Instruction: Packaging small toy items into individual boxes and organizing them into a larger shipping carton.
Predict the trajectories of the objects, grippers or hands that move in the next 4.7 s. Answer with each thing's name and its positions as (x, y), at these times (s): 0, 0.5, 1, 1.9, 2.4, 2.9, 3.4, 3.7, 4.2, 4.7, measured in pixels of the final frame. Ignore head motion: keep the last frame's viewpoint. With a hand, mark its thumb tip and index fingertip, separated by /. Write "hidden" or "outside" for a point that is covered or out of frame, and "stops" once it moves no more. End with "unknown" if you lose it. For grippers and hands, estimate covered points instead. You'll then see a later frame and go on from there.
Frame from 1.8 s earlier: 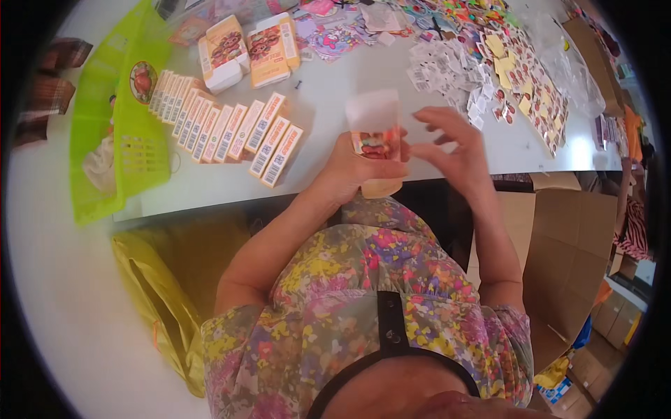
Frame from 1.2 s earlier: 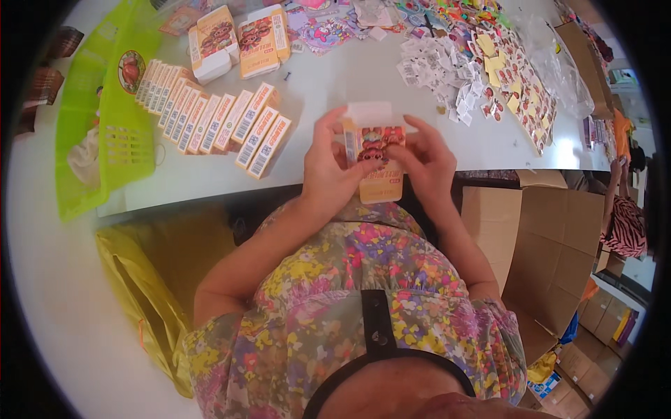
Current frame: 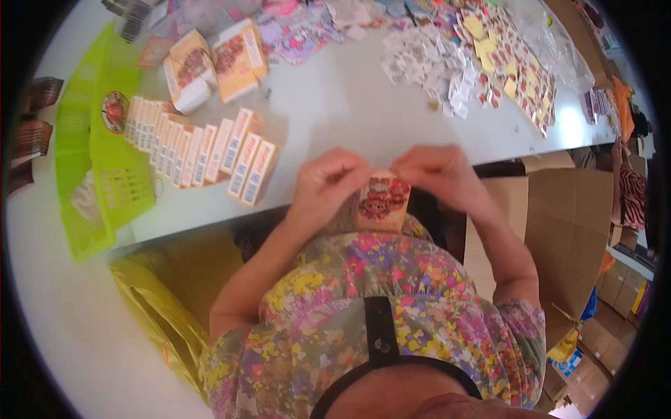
orange cartoon toy box: (383, 201) (361, 133) (382, 166) (381, 147) (375, 143) (369, 136) (357, 127) (352, 121) (358, 131) (358, 125)
bunch of pastel cartoon cards: hidden hidden hidden outside outside (292, 48) (295, 77) stops
bright pink card: hidden hidden hidden hidden hidden hidden (343, 22) (383, 64) (379, 107) (374, 107)
left hand: (363, 173)/(366, 170) (385, 165)/(359, 106) (383, 190)/(370, 136) (390, 178)/(371, 124) (383, 176)/(366, 122) (383, 172)/(360, 117) (375, 162)/(348, 112) (372, 139)/(337, 100) (377, 146)/(349, 108) (372, 142)/(342, 101)
right hand: (404, 176)/(400, 174) (391, 121)/(386, 121) outside outside outside (330, 18)/(327, 5) outside (411, 39)/(410, 30) (399, 116)/(399, 106) (448, 89)/(461, 83)

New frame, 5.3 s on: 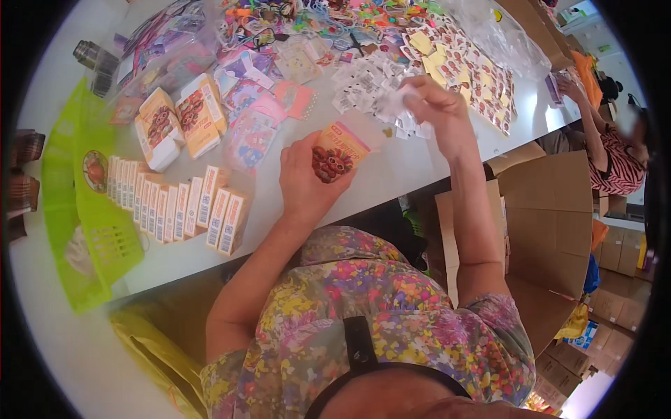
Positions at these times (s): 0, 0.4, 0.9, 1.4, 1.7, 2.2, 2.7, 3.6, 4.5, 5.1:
orange cartoon toy box: (337, 153) (330, 163) (333, 163) (336, 156) (335, 151) (336, 139) (336, 147) (331, 149) (335, 157) (335, 234)
bright pink card: (351, 136) (347, 142) (342, 149) (343, 140) (344, 136) hidden hidden hidden hidden hidden
pale blue keychain toy: hidden hidden (323, 19) (350, 12) (357, 7) (353, 119) (336, 118) hidden hidden hidden
small cartoon sticker: hidden hidden hidden hidden hidden hidden hidden (398, 44) (327, 134) hidden
left hand: (346, 173)/(322, 135) (348, 175)/(318, 141) (349, 177)/(311, 141) (350, 170)/(312, 136) (350, 166)/(311, 133) (352, 162)/(312, 129) (350, 163)/(316, 133) (347, 165)/(308, 134) (349, 171)/(308, 142) (328, 235)/(317, 208)
right hand: (409, 99)/(405, 98) (352, 154)/(341, 150) (332, 27)/(334, 19) (352, 5)/(353, 7) (364, 2)/(363, 7) (343, 99)/(339, 98) (350, 124)/(337, 114) (406, 41)/(403, 41) (349, 149)/(344, 127) (344, 208)/(337, 194)

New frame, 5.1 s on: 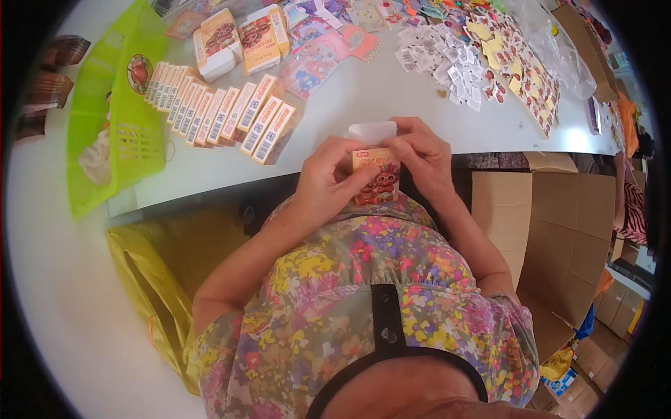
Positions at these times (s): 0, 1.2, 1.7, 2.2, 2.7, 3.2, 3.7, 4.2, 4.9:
orange cartoon toy box: (375, 175) (359, 135) (309, 117) (316, 124) (312, 124) stops
orange cartoon toy box: (264, 38) (264, 38) (264, 38) (269, 38) (334, 38) (376, 138) (388, 146) (379, 174) (377, 177)
bunch of pastel cartoon cards: (313, 60) (313, 60) (308, 57) (316, 39) stops
left hand: (369, 173)/(365, 142) (359, 168)/(352, 157) (336, 153)/(336, 140) (348, 161)/(351, 149) (337, 107)/(312, 78) (408, 165)/(394, 118) (380, 152)/(356, 101) (366, 148)/(364, 132) (361, 149)/(365, 146)
right hand: (392, 148)/(389, 131) (383, 137)/(378, 121) (324, 79)/(326, 51) (278, 44)/(293, 16) (364, 37)/(355, 35) (389, 136)/(387, 115) (405, 134)/(409, 110) (398, 146)/(393, 139) (399, 165)/(397, 158)

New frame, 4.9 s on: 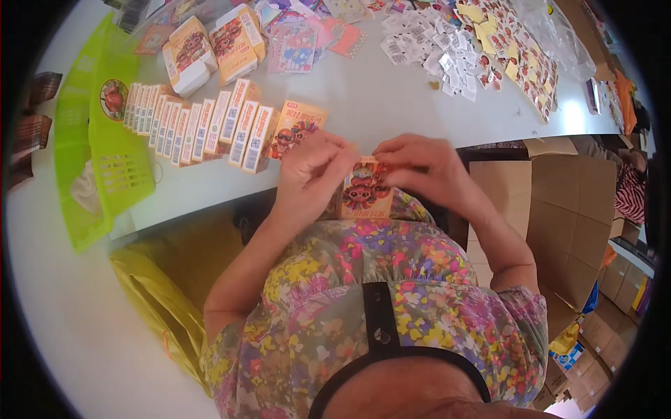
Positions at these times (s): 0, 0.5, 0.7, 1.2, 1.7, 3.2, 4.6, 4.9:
orange cartoon toy box: (367, 190) (364, 131) (377, 129) (372, 115) (364, 128) (322, 119) (384, 108) (389, 113)
small white label packet: hidden hidden (400, 51) (415, 62) (418, 88) hidden hidden hidden
pale pink card: hidden hidden hidden hidden hidden outside (388, 100) (399, 106)
left hand: (349, 158)/(352, 155) (390, 166)/(349, 94) (394, 168)/(361, 93) (387, 144)/(359, 90) (376, 149)/(356, 97) (364, 133)/(318, 83) (395, 138)/(365, 88) (398, 140)/(367, 92)
right hand: (390, 171)/(387, 164) (393, 81)/(393, 75) (401, 53)/(405, 46) (423, 67)/(425, 69) (429, 106)/(430, 104) outside (491, 55)/(494, 50) (496, 57)/(497, 58)

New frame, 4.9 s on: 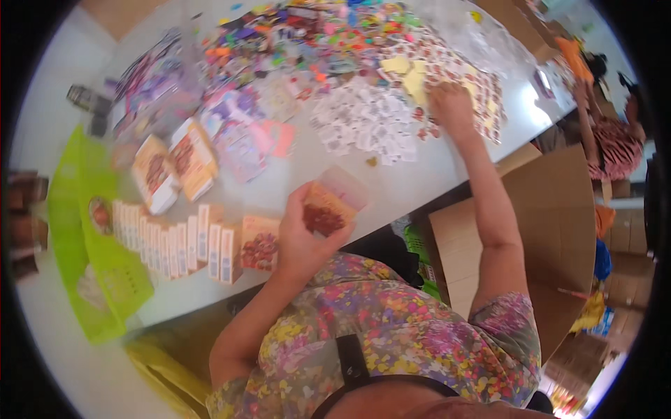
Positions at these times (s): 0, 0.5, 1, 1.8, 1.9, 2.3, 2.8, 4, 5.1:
orange cartoon toy box: (327, 211) (318, 201) (297, 200) (293, 207) (295, 206) (301, 215) (295, 212) (291, 210) (303, 206)
pale pink card: (341, 192) (329, 176) (318, 181) (299, 190) (302, 190) (308, 195) (302, 192) (297, 188) hidden
yellow-backed cartoon sticker: (431, 94) (341, 160) (297, 171) hidden hidden hidden hidden hidden hidden
keychain toy with white loop: hidden hidden hidden (292, 25) (296, 30) (292, 45) (291, 43) (290, 57) (292, 192)
black oval keychain charm: hidden hidden hidden (295, 36) (303, 41) (299, 56) (303, 91) stops
left hand: (346, 225)/(310, 187) (333, 212)/(294, 177) (322, 209)/(271, 175) (318, 224)/(273, 179) (322, 226)/(277, 181) (329, 230)/(286, 191) (324, 225)/(284, 188) (317, 222)/(281, 187) (323, 212)/(279, 186)
right hand: (432, 95)/(434, 96) (360, 157)/(353, 148) (304, 174)/(290, 163) (295, 26)/(293, 28) (303, 27)/(300, 28) (303, 46)/(303, 45) (304, 43)/(299, 36) (290, 53)/(291, 55) (311, 184)/(295, 180)

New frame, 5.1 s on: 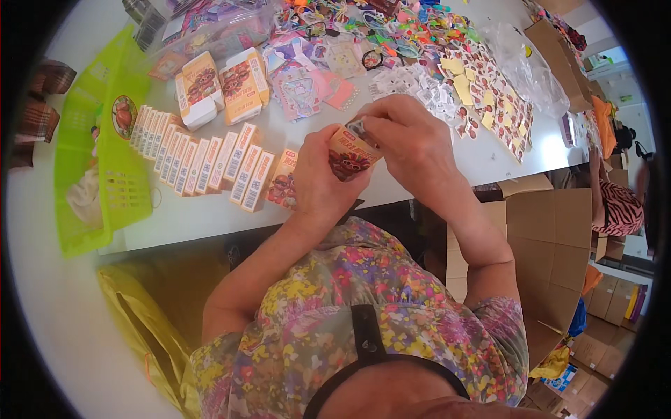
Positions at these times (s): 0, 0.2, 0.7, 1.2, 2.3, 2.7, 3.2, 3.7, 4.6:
orange cartoon toy box: (351, 153) (349, 150) (350, 152) (353, 155) (357, 220) (361, 222) (359, 226) (360, 227) (292, 186)
left hand: (366, 165)/(336, 126) (363, 164)/(334, 124) (365, 167)/(336, 125) (373, 170)/(334, 129) (350, 214)/(346, 190) (356, 202)/(351, 192) (350, 206)/(346, 203) (354, 223)/(349, 207) (291, 214)/(282, 215)
right hand: (377, 128)/(367, 117) (373, 137)/(364, 122) (367, 150)/(362, 123) (378, 153)/(389, 121) (373, 195)/(371, 182) (381, 203)/(372, 195) (378, 206)/(369, 199) (382, 207)/(373, 200) (307, 177)/(303, 150)

